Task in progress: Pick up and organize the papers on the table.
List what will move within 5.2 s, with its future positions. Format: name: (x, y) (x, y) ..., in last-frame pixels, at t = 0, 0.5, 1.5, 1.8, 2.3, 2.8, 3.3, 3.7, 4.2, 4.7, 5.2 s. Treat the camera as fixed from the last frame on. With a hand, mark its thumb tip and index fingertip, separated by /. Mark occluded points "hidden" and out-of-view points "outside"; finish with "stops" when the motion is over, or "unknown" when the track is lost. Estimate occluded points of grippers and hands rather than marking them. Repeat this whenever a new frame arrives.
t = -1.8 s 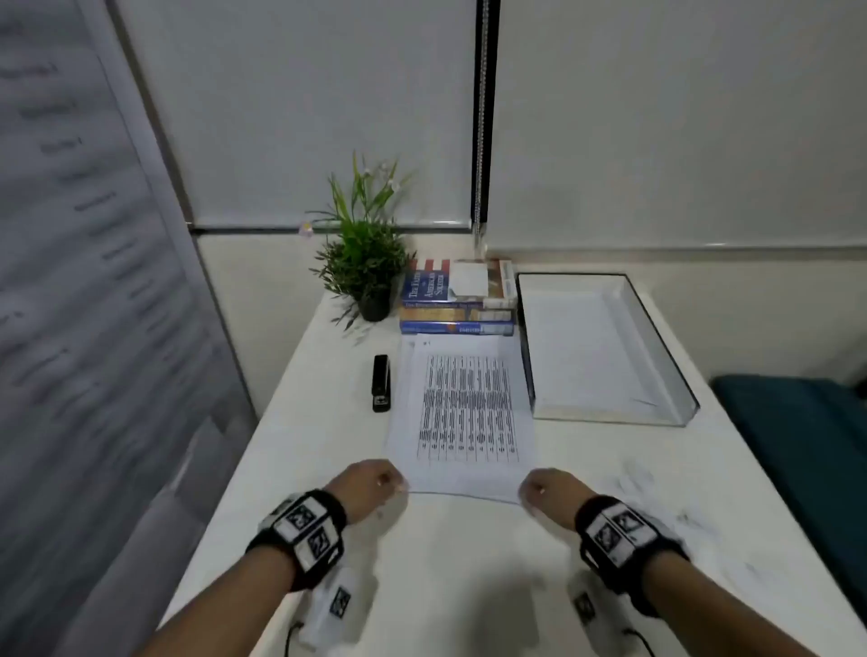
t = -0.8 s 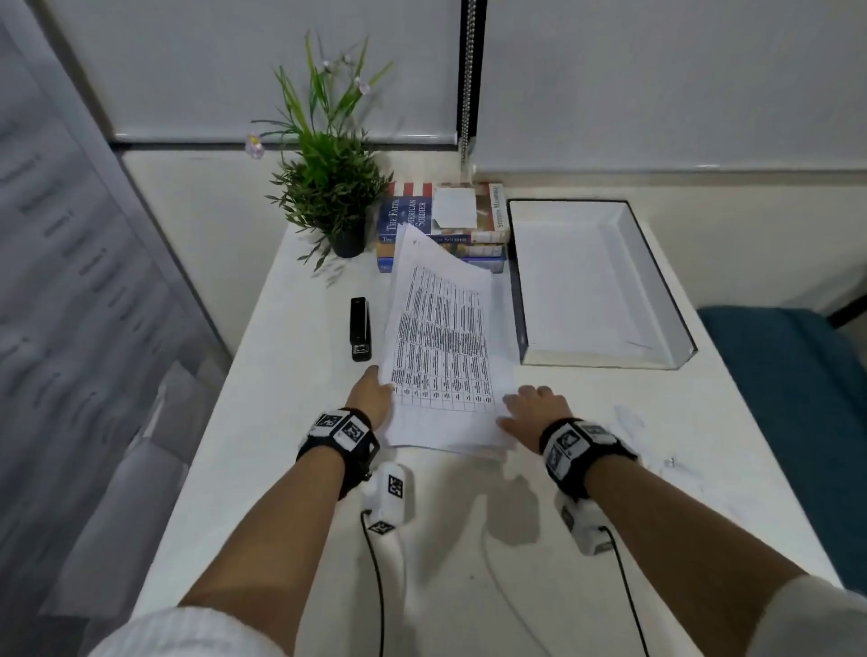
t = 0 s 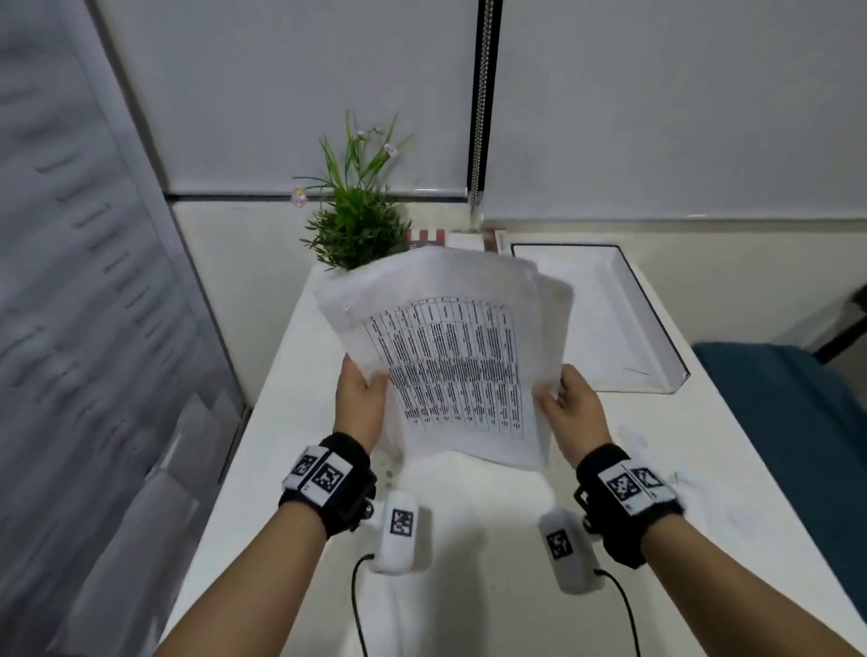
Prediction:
stack of printed papers: (451, 359) (463, 352) (469, 381) (473, 394) (458, 400) (450, 398) (441, 392) (441, 404) (452, 385) (490, 451) (423, 460)
left hand: (381, 368)/(367, 346) (390, 365)/(375, 337) (382, 334)/(401, 325) (366, 358)/(309, 313) (350, 414)/(356, 389) (336, 400)/(328, 371) (328, 398)/(328, 369) (326, 392)/(334, 369) (358, 427)/(358, 404) (448, 375)/(442, 348) (337, 401)/(342, 407)
right hand: (536, 389)/(534, 382) (518, 378)/(520, 361) (532, 317)/(533, 266) (573, 351)/(565, 344) (559, 420)/(560, 403) (550, 398)/(552, 373) (555, 371)/(548, 345) (560, 374)/(559, 374) (550, 392)/(541, 387) (505, 336)/(493, 347) (474, 396)/(471, 392)

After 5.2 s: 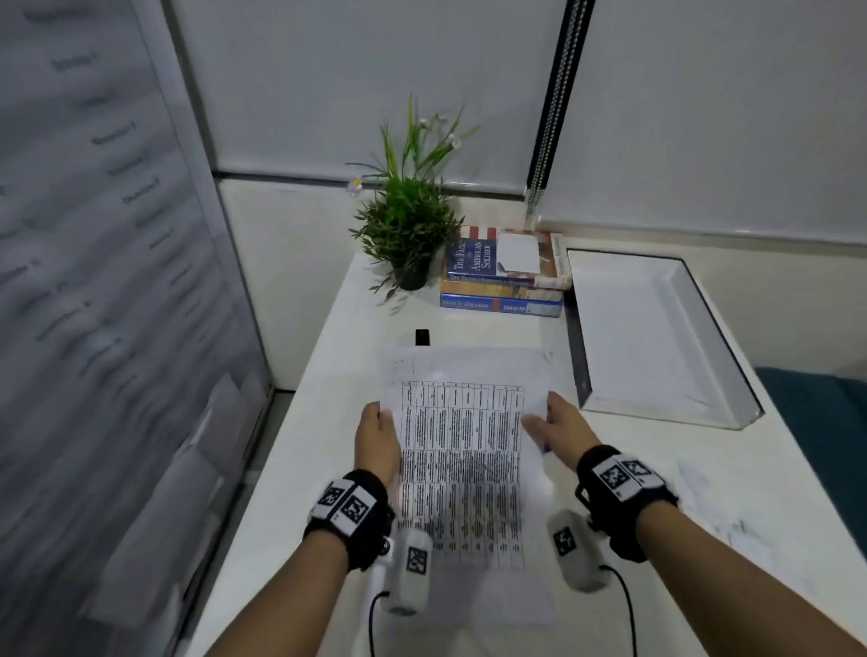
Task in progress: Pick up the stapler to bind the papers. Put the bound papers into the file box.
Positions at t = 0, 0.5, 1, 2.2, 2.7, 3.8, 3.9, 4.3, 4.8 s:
stack of printed papers: (465, 477) (442, 493) (444, 500) (558, 523) (511, 498) (521, 411) (541, 394) (659, 329) (659, 334)
black stapler: (423, 339) (423, 339) (418, 335) (556, 296) (543, 332) hidden hidden hidden (529, 346)
left hand: (382, 409)/(385, 414) (375, 422)/(380, 431) (381, 424)/(372, 389) (514, 401)/(518, 402) (448, 422)/(457, 435) (465, 348)/(460, 340) (487, 323)/(490, 316) (596, 340)/(584, 320) (612, 375)/(600, 375)
right hand: (528, 417)/(526, 414) (497, 375)/(503, 361) (428, 353)/(441, 339) (527, 290)/(533, 324) (534, 346)/(558, 334) (581, 451)/(576, 430) (600, 452)/(594, 442) (742, 436)/(728, 438) (763, 383)/(748, 373)

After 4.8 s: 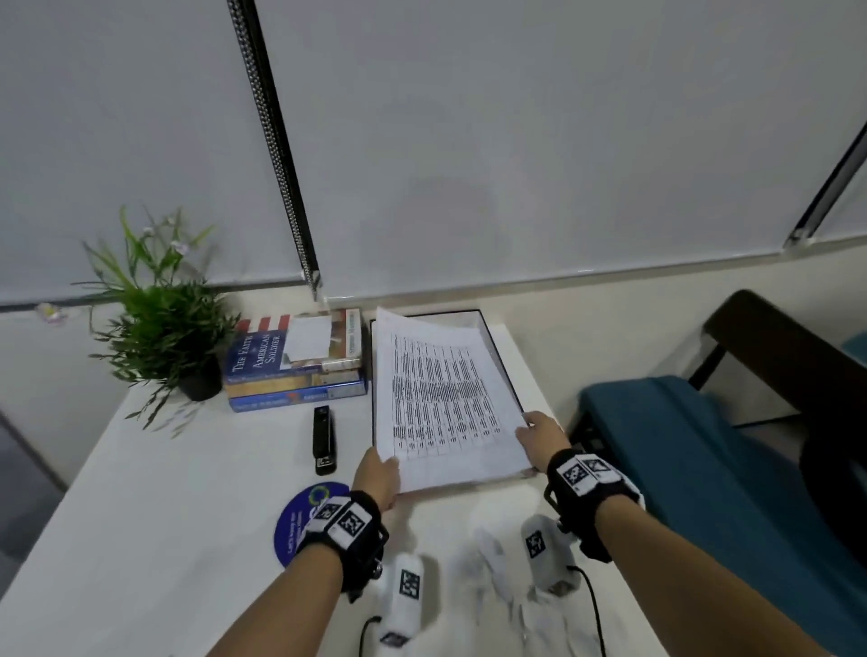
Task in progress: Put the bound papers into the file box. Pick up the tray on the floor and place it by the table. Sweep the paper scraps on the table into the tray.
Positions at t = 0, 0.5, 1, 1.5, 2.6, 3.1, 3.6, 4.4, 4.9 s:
white plastic tray: hidden hidden hidden hidden hidden hidden hidden (736, 653) outside
left hand: (390, 458)/(388, 457) (401, 423)/(387, 418) (409, 479)/(407, 476) unknown
right hand: (525, 431)/(521, 419) (507, 425)/(511, 409) (562, 460)/(548, 465) unknown

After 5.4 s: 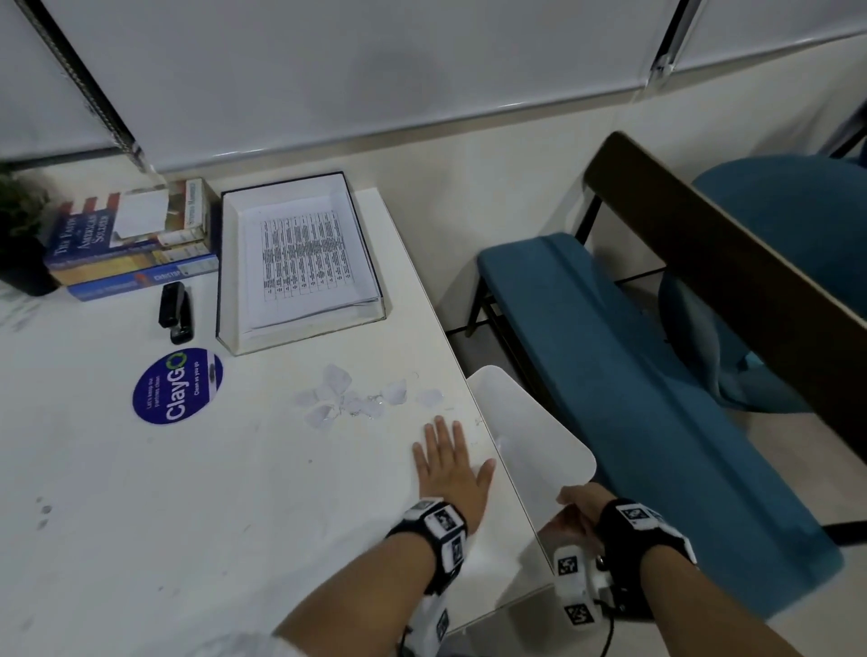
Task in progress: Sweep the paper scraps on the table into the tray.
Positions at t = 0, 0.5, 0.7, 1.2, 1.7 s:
white plastic tray: (534, 442) (532, 429) (528, 422) (521, 418) (546, 427)
white paper scraps: (355, 398) (344, 396) (370, 397) (452, 396) hidden
left hand: (484, 450)/(454, 466) (464, 400)/(439, 370) (315, 382)/(279, 368) (456, 383)/(432, 361) (542, 381)/(509, 359)
right hand: (570, 505)/(569, 511) (569, 487)/(563, 491) (560, 478)/(559, 485) (555, 473)/(553, 478) (560, 478)/(551, 479)

